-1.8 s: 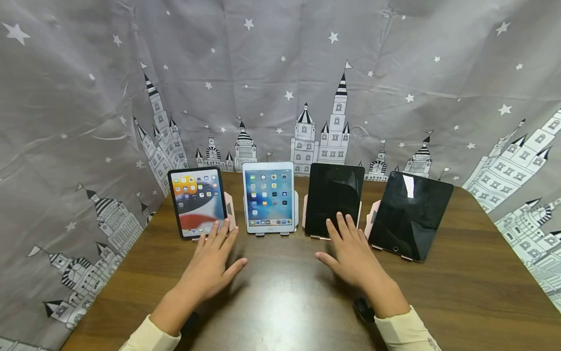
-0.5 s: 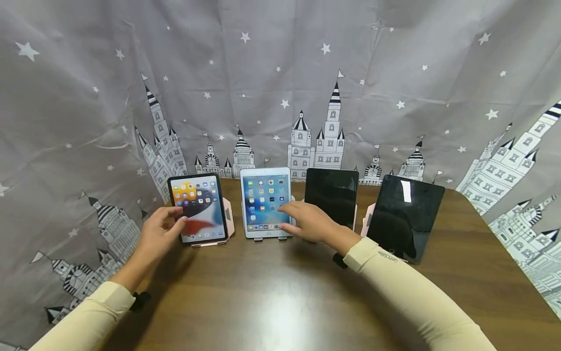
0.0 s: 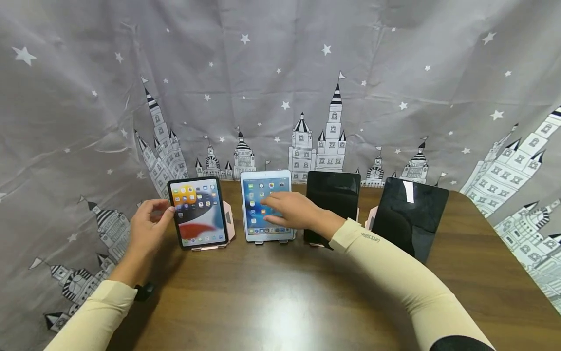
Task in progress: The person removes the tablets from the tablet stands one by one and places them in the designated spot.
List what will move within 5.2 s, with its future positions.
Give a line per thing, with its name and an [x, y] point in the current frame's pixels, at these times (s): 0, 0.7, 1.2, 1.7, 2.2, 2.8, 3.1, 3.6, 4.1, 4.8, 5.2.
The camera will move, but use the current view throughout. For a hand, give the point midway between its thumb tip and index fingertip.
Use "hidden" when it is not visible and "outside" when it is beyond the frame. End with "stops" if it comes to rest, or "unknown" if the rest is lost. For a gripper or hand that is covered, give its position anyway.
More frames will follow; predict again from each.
left hand: [166, 205] [159, 197] [162, 195] [167, 194] [166, 194] [165, 188] [167, 187] [166, 189] [165, 193] stops
right hand: [261, 213] [235, 212] [222, 209] [219, 202] [218, 196] [219, 188] [219, 185] [219, 185] [217, 188] stops

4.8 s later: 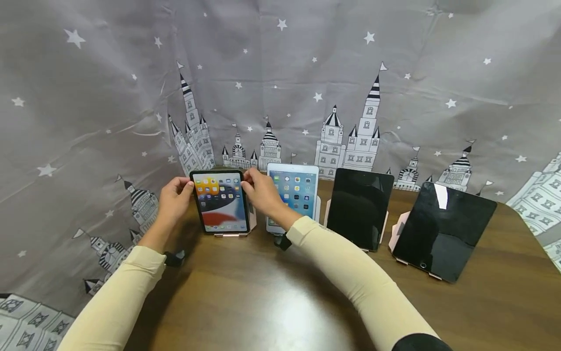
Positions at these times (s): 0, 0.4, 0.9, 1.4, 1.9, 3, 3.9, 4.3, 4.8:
black-bezel tablet with lit colorful screen: [220, 202] [221, 204] [219, 218] [220, 231] [222, 242] [214, 268] [213, 277] stops
left hand: [190, 182] [191, 182] [189, 191] [190, 201] [195, 209] [194, 234] [197, 244] [198, 245] [199, 251]
right hand: [241, 181] [244, 182] [246, 196] [247, 206] [249, 215] [245, 240] [245, 252] [246, 253] [247, 257]

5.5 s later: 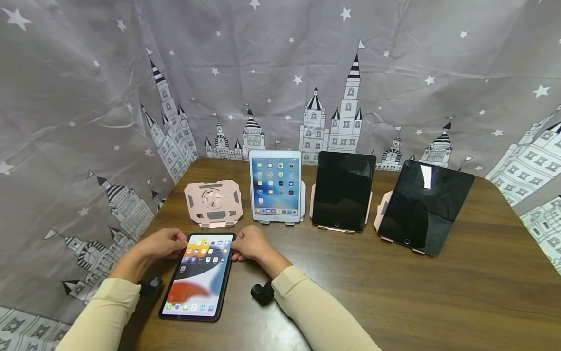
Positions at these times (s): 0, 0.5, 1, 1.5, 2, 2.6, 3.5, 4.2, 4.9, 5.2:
white tablet with lit blue screen: [276, 186] [276, 186] [276, 186] [276, 186] [276, 186] [276, 186] [275, 186] [275, 186] [273, 194] [269, 204]
left hand: [185, 247] [184, 247] [184, 247] [185, 246] [210, 205] [240, 164] [249, 161] [249, 164] [246, 168] [242, 176]
right hand: [233, 249] [234, 249] [235, 250] [233, 249] [248, 218] [293, 173] [303, 163] [301, 165] [300, 169] [296, 178]

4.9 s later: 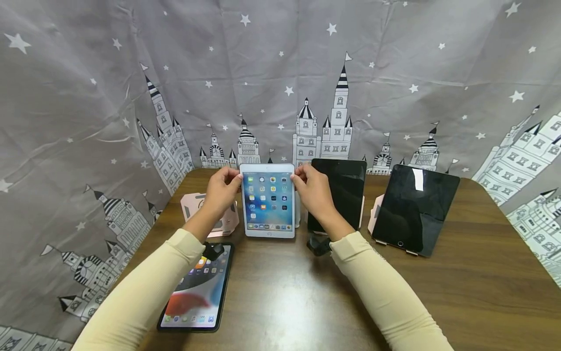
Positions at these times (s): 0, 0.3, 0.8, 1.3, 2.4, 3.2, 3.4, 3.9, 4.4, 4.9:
white tablet with lit blue screen: [268, 201] [265, 210] [262, 224] [260, 240] [256, 266] [256, 280] stops
left hand: [241, 176] [237, 184] [234, 196] [233, 211] [232, 234] [234, 249] stops
right hand: [294, 176] [290, 184] [287, 197] [286, 211] [285, 236] [286, 250] [286, 252] stops

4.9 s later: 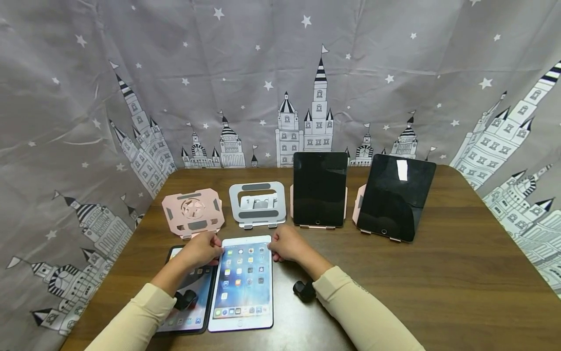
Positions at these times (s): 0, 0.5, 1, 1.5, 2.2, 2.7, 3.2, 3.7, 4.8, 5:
black tablet with dark screen: [319, 189] [319, 189] [319, 189] [319, 189] [319, 189] [320, 189] [319, 189] [319, 187] [306, 209] [304, 218]
left hand: [220, 251] [221, 251] [248, 221] [281, 190] [290, 165] [295, 163] [296, 164] [294, 163] [281, 184] [278, 192]
right hand: [273, 250] [272, 249] [293, 221] [332, 193] [349, 168] [349, 165] [349, 165] [349, 164] [338, 185] [336, 192]

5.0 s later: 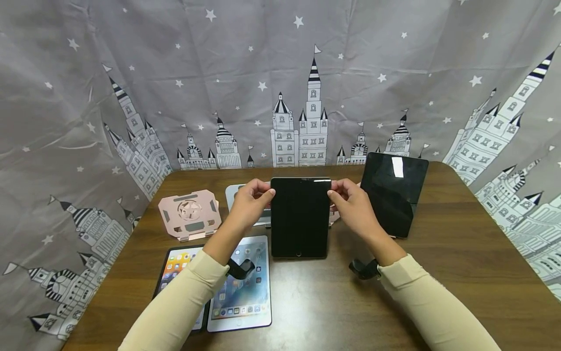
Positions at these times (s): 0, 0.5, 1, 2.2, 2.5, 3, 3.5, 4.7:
black tablet with dark screen: [300, 217] [298, 234] [297, 245] [302, 272] [301, 276] stops
left hand: [274, 191] [270, 207] [269, 216] [271, 242] [271, 246] stops
right hand: [330, 191] [326, 205] [325, 214] [325, 238] [324, 242] stops

